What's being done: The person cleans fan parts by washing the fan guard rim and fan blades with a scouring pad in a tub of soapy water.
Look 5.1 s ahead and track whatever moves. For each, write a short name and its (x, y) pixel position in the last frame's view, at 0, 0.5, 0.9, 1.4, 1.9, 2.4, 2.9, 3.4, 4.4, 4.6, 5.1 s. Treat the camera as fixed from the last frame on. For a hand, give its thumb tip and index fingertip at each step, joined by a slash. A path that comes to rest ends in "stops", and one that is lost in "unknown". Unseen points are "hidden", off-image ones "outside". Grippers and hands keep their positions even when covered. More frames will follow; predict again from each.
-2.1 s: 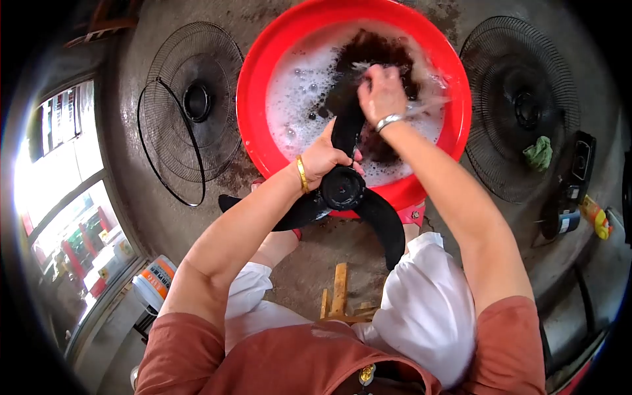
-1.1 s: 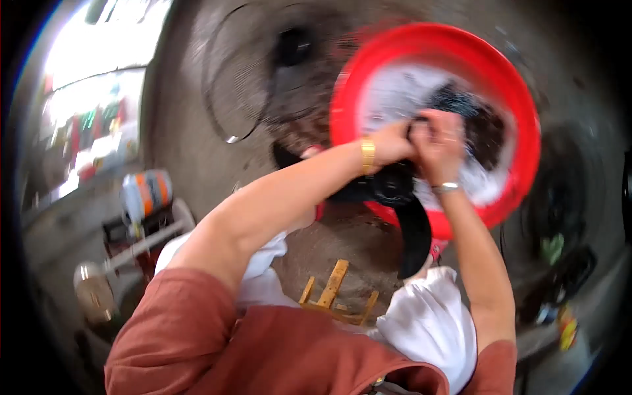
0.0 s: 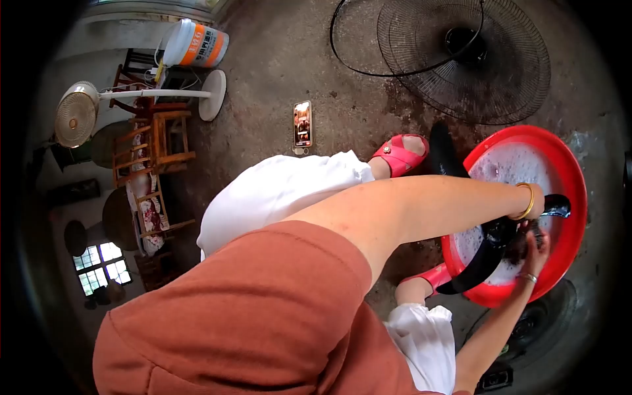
black three-blade fan propeller: (500, 230) (499, 253) (493, 243) (553, 266) (559, 230) (529, 191) (549, 206) (559, 206) (564, 202) (564, 200) (559, 198)
steel wool scouring pad: (537, 237) (561, 234) (561, 242) (537, 255) (531, 262) (524, 259) (513, 255) (518, 237) (500, 239) (479, 246) (488, 236)
left hand: (532, 218)/(532, 222) (534, 247)/(547, 235) (528, 238)/(546, 224) (585, 283)/(589, 279) (530, 249)/(540, 267) (494, 197)/(494, 195) (515, 192)/(523, 211) (526, 187)/(536, 208) (534, 187)/(541, 204) (534, 184)/(540, 198) (525, 159)/(534, 190)
right hand: (532, 233)/(537, 227) (567, 223)/(574, 220) (563, 236)/(564, 234) (552, 246)/(549, 239) (542, 257)/(539, 250) (499, 240)/(506, 234) (504, 255)/(517, 244) (514, 229)/(524, 222) (496, 240)/(506, 236) (476, 254)/(483, 249) (488, 236)/(492, 229)

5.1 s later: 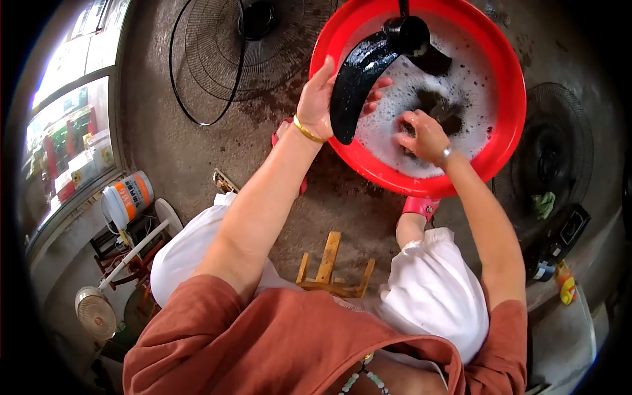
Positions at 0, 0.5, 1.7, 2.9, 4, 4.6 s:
black three-blade fan propeller: (407, 36) (412, 35) (449, 59) (418, 55) (439, 68) (433, 64)
steel wool scouring pad: (408, 133) (334, 90) hidden (436, 74) (464, 102) (443, 95)
left hand: (327, 55)/(377, 61) (331, 77)/(370, 71) (392, 146)/(401, 101) (367, 105)/(369, 103) stops
right hand: (406, 134)/(407, 124) (346, 102)/(337, 83) (391, 25)/(393, 27) (433, 79)/(433, 70) (472, 111)/(469, 91) (446, 108)/(439, 85)

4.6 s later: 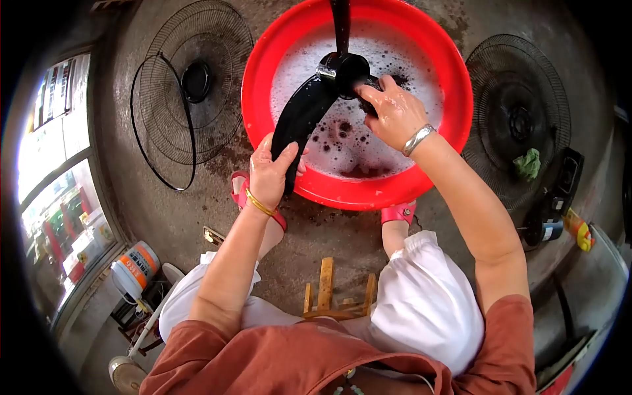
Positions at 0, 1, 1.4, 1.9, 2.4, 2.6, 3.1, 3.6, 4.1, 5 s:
black three-blade fan propeller: (345, 75) (345, 86) (351, 85) (348, 89) (343, 90) (341, 88) (346, 91) (335, 89) (335, 100) (306, 108)
steel wool scouring pad: (368, 101) (357, 123) (360, 125) (366, 119) (369, 120) (370, 121) (356, 114) (405, 105) (375, 103) (356, 108)
left hand: (296, 144)/(298, 135) (302, 155)/(305, 150) (305, 156)/(305, 150) (302, 156)/(303, 155) (298, 154)/(302, 153) (298, 153)/(302, 152) (302, 159)/(303, 159) (290, 149)/(293, 148) (266, 144)/(272, 135) (247, 129)/(256, 121)
right hand: (376, 114)/(361, 93) (357, 133)/(350, 104) (351, 126)/(346, 107) (370, 135)/(356, 110) (391, 157)/(390, 136) (369, 137)/(370, 109) (357, 130)/(350, 114) (408, 134)/(403, 117) (372, 109)/(368, 94) (351, 114)/(351, 103)

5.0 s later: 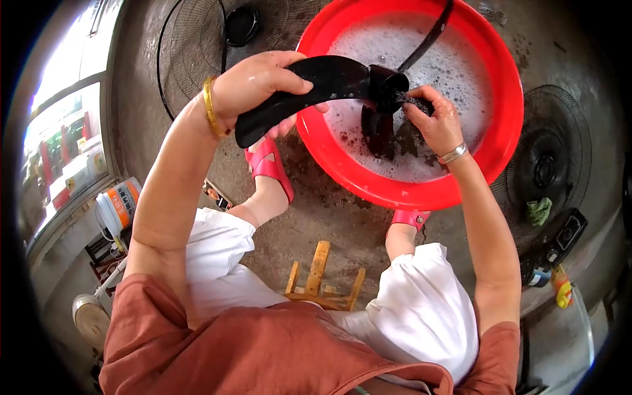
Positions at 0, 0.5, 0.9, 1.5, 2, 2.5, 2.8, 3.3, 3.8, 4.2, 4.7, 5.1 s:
black three-blade fan propeller: (385, 87) (341, 103) (336, 102) (383, 92) (403, 90) (411, 73) (406, 88) (371, 77) (385, 77) (390, 77) (400, 78) (403, 81)
steel wool scouring pad: (417, 105) (411, 107) (412, 107) (407, 96) (418, 106) (426, 90) (424, 88) (421, 84) (417, 80) (427, 87) (430, 81) (425, 84)
left hand: (313, 85)/(321, 81) (308, 90)/(315, 94) (306, 93)/(313, 102) (327, 107)/(333, 107) (351, 148)/(363, 94) (416, 94)/(414, 75) (408, 109)/(407, 90) (370, 87)/(366, 72) (390, 97)/(381, 72) (396, 100)/(389, 74) (407, 107)/(402, 80) (406, 109)/(400, 80)
right hand: (411, 108)/(413, 97) (401, 101)/(401, 92) (400, 103)/(402, 95) (399, 103)/(409, 90) (405, 104)/(416, 94) (414, 91)/(430, 83) (419, 106)/(431, 100) (427, 124)/(432, 117) (405, 86)/(418, 77) (416, 91)/(414, 81) (421, 86)/(433, 77) (419, 81)/(428, 78)

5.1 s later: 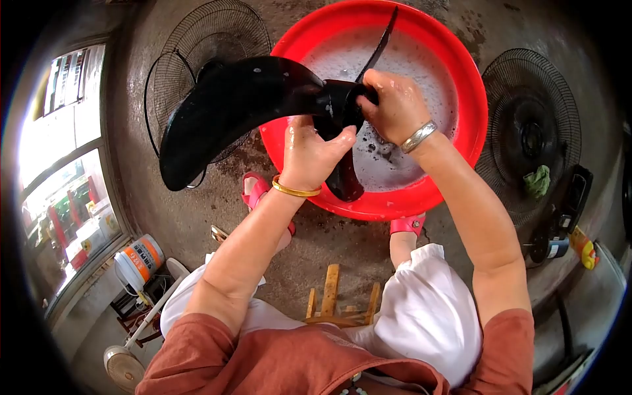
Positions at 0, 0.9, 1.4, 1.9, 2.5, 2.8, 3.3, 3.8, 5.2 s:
black three-blade fan propeller: (344, 104) (323, 115) (337, 131) (345, 139) (348, 141) (350, 140) (347, 146) (339, 147) (338, 144)
steel wool scouring pad: (368, 98) (368, 104) (368, 108) (364, 117) (383, 114) (392, 113) (408, 111) (358, 145) (354, 138)
left hand: (352, 128)/(341, 104) (318, 116)/(326, 120) (340, 137)/(340, 121) (343, 145)/(345, 132) (345, 146)/(348, 133) (347, 145)/(348, 138) (342, 148)/(344, 140) (338, 151)/(341, 140) (336, 150)/(341, 138)
right hand: (362, 98)/(370, 91) (402, 145)/(398, 134) (358, 121)/(359, 109) (354, 126)/(363, 118) (362, 138)/(369, 130) (364, 138)/(370, 126) (391, 114)/(399, 106) (372, 161)/(365, 155) (372, 148)/(353, 137)

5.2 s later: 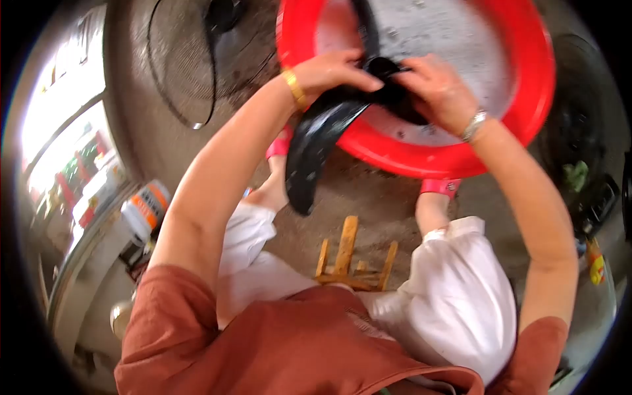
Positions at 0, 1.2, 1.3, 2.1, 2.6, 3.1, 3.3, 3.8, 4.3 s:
black three-blade fan propeller: (382, 79) (365, 74) (365, 74) (379, 67) (389, 66) (391, 38) (384, 30) (381, 25) (381, 55)
steel wool scouring pad: (403, 75) (404, 63) (409, 65) (405, 56) (402, 50) (422, 46) (412, 40) (412, 48) (412, 55)
left hand: (381, 86)/(385, 73) (363, 79)/(370, 65) (366, 78)/(374, 62) (365, 70)/(373, 53) (382, 67)/(386, 55) (374, 82)/(373, 34) (371, 30)/(372, 19) (368, 13)/(364, 7) (371, 38)/(371, 47)
right hand: (422, 91)/(402, 74) (412, 72)/(396, 64) (415, 79)/(398, 65) (449, 85)/(444, 70) (417, 71)/(398, 54) (412, 51)/(409, 31) (410, 56)/(407, 29) (455, 80)/(461, 60) (419, 70)/(418, 56)

